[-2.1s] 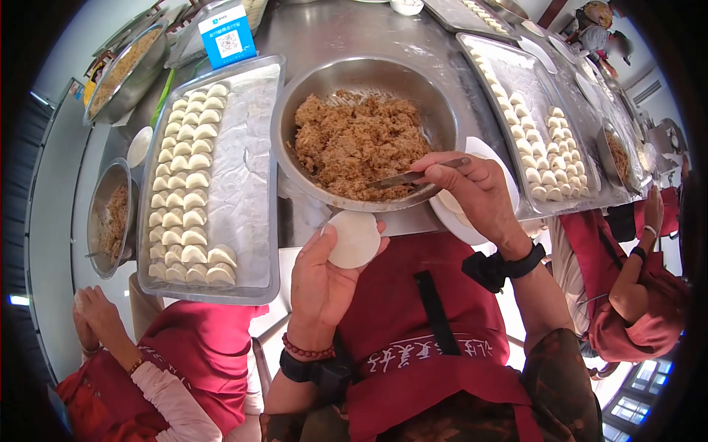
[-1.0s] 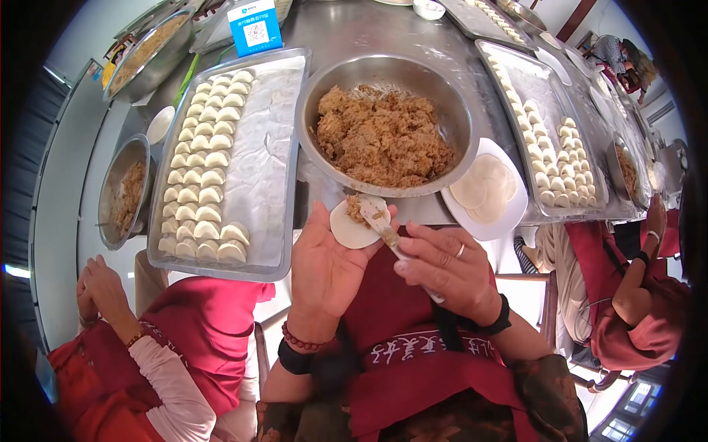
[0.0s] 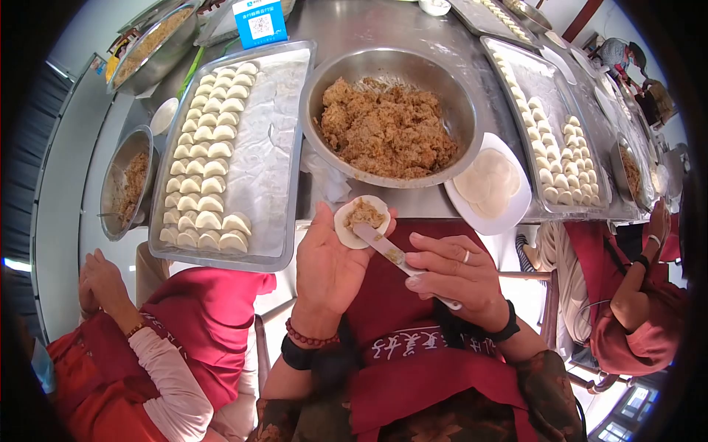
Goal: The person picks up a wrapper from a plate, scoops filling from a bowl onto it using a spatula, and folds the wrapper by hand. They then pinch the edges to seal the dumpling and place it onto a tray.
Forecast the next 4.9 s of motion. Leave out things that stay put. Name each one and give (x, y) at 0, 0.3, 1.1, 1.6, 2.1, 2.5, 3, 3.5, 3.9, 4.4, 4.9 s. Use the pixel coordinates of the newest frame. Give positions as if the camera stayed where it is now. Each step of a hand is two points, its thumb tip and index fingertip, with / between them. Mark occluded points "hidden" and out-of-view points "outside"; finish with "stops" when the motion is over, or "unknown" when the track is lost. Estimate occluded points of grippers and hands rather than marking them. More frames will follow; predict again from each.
metal filling spatula: (404, 263) (409, 238) (400, 255) (458, 179) (445, 175) stops
round dumpling wrapper: (362, 222) (361, 224) (360, 222) (360, 221) (386, 225) (399, 233) (411, 240) (404, 238) (400, 229) (405, 230) (406, 235)
left hand: (316, 203)/(362, 197) (316, 204)/(362, 197) (316, 203)/(360, 196) (316, 203)/(359, 195) (337, 202)/(391, 203) (348, 206)/(407, 209) (401, 231)/(419, 215) (419, 240)/(424, 218) (398, 230)/(404, 206) (401, 239)/(402, 203) (407, 242)/(404, 204)
right hand: (416, 290)/(414, 279) (416, 273)/(416, 257) (411, 282)/(408, 276) (468, 203)/(467, 189) (444, 187)/(444, 165) (433, 257)/(441, 231) (426, 253)/(430, 248) (421, 233)/(420, 221) (423, 234)/(428, 200) (425, 231)/(409, 211) (427, 229)/(418, 220)

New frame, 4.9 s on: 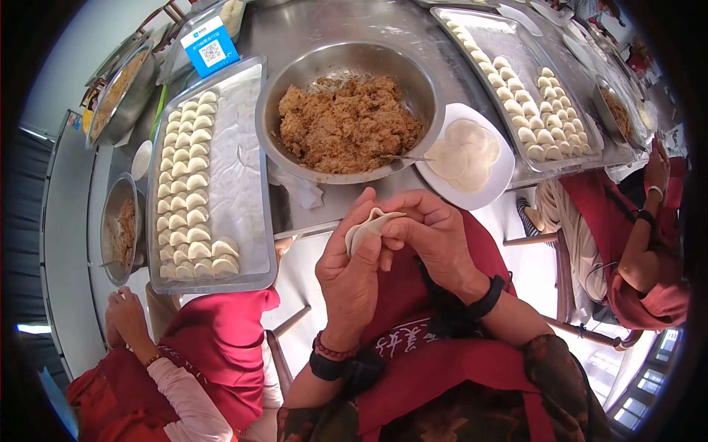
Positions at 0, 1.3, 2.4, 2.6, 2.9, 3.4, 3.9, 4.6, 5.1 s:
round dumpling wrapper: (372, 230) (385, 249) (380, 258) (379, 259) (370, 253) (372, 259) (376, 250) (385, 246) (382, 244)
left hand: (372, 238)/(366, 199) (358, 235)/(395, 220) (345, 223)/(394, 230) (342, 222)/(395, 230) (330, 226)/(390, 222) (341, 225)/(390, 226) (341, 229)/(387, 225) (357, 228)/(393, 225) (352, 232)/(388, 229)
right hand: (392, 219)/(382, 212) (395, 245)/(384, 239) (388, 258)/(378, 242) (388, 257)/(380, 244) (382, 252)/(381, 243) (378, 261)/(370, 245) (383, 246)/(379, 242) (379, 252)/(376, 235) (384, 246)/(380, 237)

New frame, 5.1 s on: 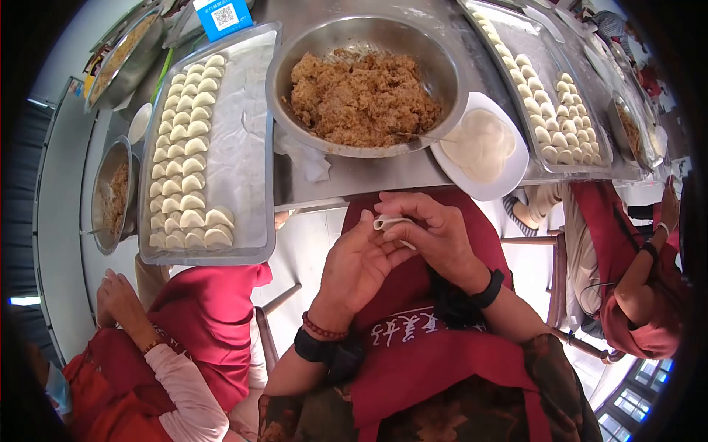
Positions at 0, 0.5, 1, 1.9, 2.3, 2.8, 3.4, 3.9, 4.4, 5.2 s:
left hand: (360, 210)/(398, 211) (377, 218)/(402, 214) (347, 205)/(399, 206) (349, 207)/(403, 206) (349, 207)/(397, 203) (371, 222)/(394, 212) (362, 220)/(389, 206) (359, 223)/(390, 203) (366, 221)/(394, 205) (350, 215)/(392, 214)
right hand: (393, 228)/(390, 219) (391, 233)/(389, 222) (394, 234)/(384, 226) (391, 245)/(384, 235) (392, 240)/(382, 227) (393, 235)/(386, 224) (393, 236)/(384, 222) (393, 241)/(385, 216) (396, 239)/(390, 231) (390, 263)/(385, 254)

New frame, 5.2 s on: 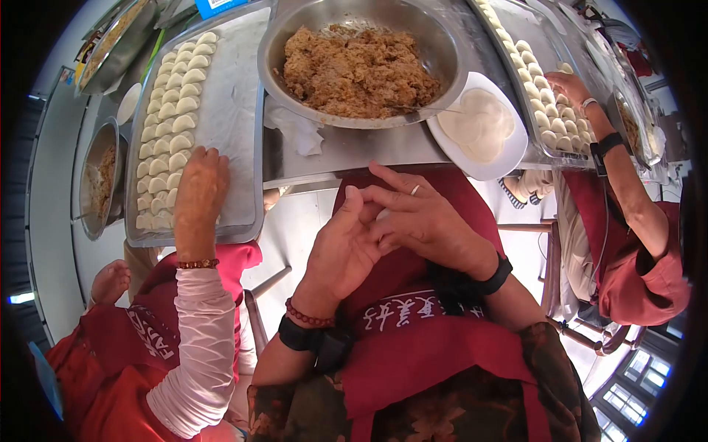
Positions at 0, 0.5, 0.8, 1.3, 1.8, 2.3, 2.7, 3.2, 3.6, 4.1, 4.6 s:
round dumpling wrapper: (382, 217) (382, 216) (391, 214) (542, 107) (538, 40) (518, 40) stops
round dumpling wrapper: hidden hidden hidden hidden hidden hidden hidden hidden hidden (464, 127) (417, 177)
left hand: (343, 189)/(388, 190) (338, 184)/(396, 191) (345, 178)/(405, 189) (358, 156)/(401, 172) (351, 166)/(380, 176) (361, 174)/(379, 181) (365, 171)/(380, 179) (370, 161)/(389, 168) (378, 164)/(405, 173) (407, 163)/(436, 179) (412, 173)/(423, 161)
right hand: (386, 240)/(380, 231) (392, 232)/(388, 224) (416, 214)/(408, 213) (547, 93)/(536, 90) (537, 33)/(533, 31) (515, 34)/(511, 32) (513, 34)/(508, 32) (533, 40)/(527, 37) (474, 149)/(477, 135) (472, 143)/(474, 140) (454, 181)/(455, 163)

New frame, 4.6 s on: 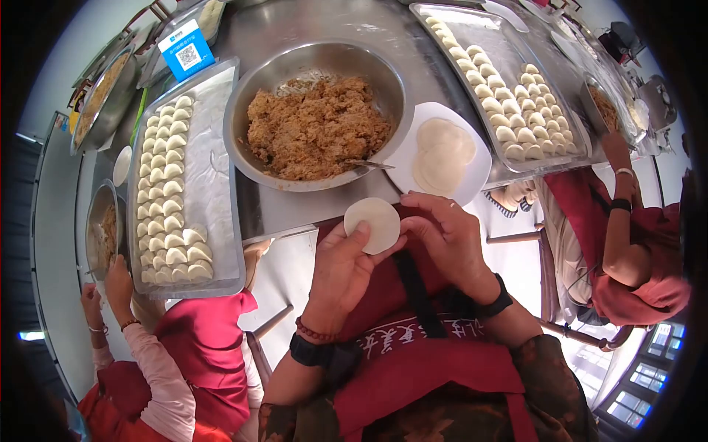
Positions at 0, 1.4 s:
round dumpling wrapper: (372, 224) (317, 240)
left hand: (365, 223)/(377, 208) (302, 229)/(320, 217)
right hand: (406, 224)/(407, 205) (362, 178)/(360, 162)

